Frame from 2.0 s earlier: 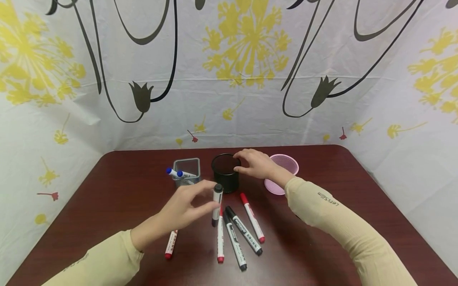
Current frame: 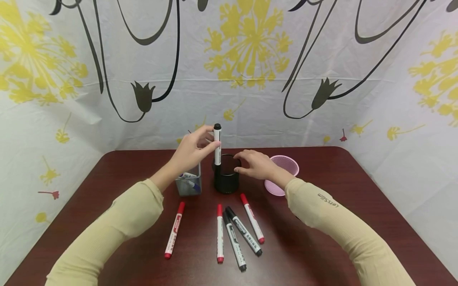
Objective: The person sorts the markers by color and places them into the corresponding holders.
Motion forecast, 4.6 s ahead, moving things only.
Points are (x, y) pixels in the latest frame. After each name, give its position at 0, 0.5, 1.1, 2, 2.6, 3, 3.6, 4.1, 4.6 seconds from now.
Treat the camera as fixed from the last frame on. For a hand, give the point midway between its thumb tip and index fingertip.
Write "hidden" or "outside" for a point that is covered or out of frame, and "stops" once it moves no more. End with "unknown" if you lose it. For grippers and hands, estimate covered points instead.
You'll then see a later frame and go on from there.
white marker with black cap: (218, 148) (220, 140) (223, 139) (229, 173) stops
white marker with black cap: (235, 243) (235, 243) (235, 243) (235, 243) (235, 243) (235, 243) (236, 247) (236, 250) (237, 253)
left hand: (224, 138) (226, 129) (229, 128) (229, 136) (239, 176) (246, 206) (245, 247) (240, 248) (240, 251)

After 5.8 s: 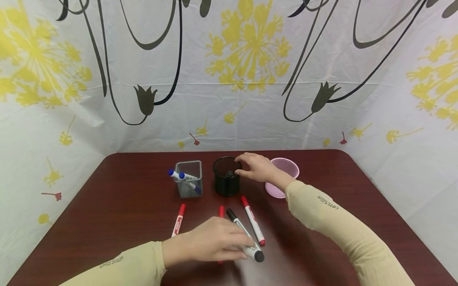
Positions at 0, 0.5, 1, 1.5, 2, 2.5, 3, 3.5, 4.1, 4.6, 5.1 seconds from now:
white marker with black cap: (245, 249) (239, 240) (241, 220) (243, 193) (239, 170) (230, 152) (226, 144) (225, 142) (224, 142) (225, 145) (228, 168)
left hand: (255, 253) (250, 243) (250, 223) (250, 197) (247, 168) (238, 150) (234, 140) (232, 137) (231, 137) (232, 140) (231, 141)

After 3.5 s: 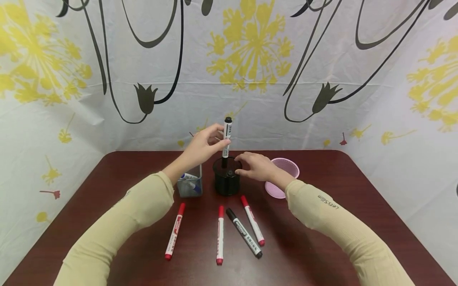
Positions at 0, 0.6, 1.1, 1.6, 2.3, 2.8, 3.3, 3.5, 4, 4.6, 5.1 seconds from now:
white marker with black cap: (226, 142) (225, 142) (226, 145) (229, 169) stops
white marker with black cap: (244, 233) (244, 233) (244, 233) (244, 233) (244, 233) (244, 233) (246, 237) (249, 241) (247, 238) (245, 240) (247, 246)
left hand: (233, 137) (232, 137) (232, 140) (232, 141) (238, 176) (251, 224) (253, 236) (254, 240) (253, 238) (251, 240) (252, 243)

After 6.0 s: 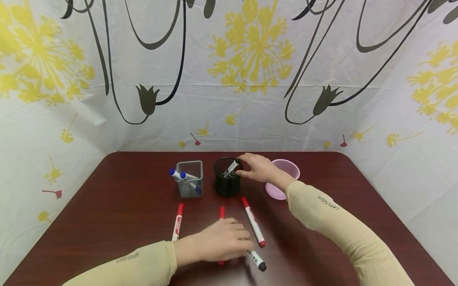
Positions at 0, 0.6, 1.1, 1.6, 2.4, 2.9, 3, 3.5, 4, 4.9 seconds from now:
white marker with black cap: (249, 252) (242, 234) (239, 213) (231, 202) (231, 177) (230, 161) (229, 157) (227, 147) (227, 142) (227, 143)
left hand: (253, 251) (251, 238) (244, 216) (239, 200) (237, 174) (236, 158) (235, 154) (234, 143) (233, 138) (233, 138)

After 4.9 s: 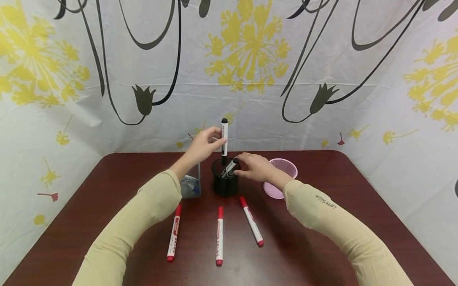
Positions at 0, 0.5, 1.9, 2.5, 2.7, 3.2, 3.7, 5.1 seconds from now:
white marker with black cap: (225, 142) (223, 160) (219, 170) stops
white marker with red cap: (174, 233) (174, 233) (174, 233) (174, 233) (174, 233) (177, 235) (179, 234) (197, 235)
left hand: (230, 137) (227, 143) (218, 208) (204, 221) (198, 224) (186, 230) (187, 234) (199, 233)
right hand: (238, 167) (238, 166) (251, 162) (279, 160) (285, 163) (291, 167) stops

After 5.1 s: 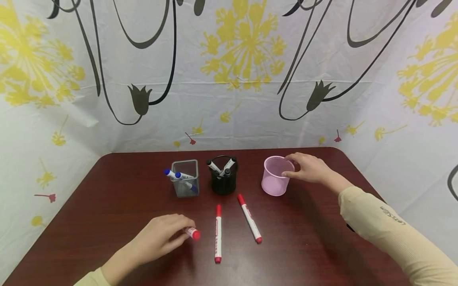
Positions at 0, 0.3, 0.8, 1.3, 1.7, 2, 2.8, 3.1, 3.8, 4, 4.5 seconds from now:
white marker with red cap: (188, 231) (196, 226) (209, 220) (223, 215) (236, 208) (245, 199) (261, 176) (265, 168) (270, 157) (271, 155) (275, 147)
left hand: (197, 231) (202, 228) (216, 221) (229, 217) (243, 208) (250, 200) (267, 175) (271, 166) (276, 154) (277, 151) (281, 143)

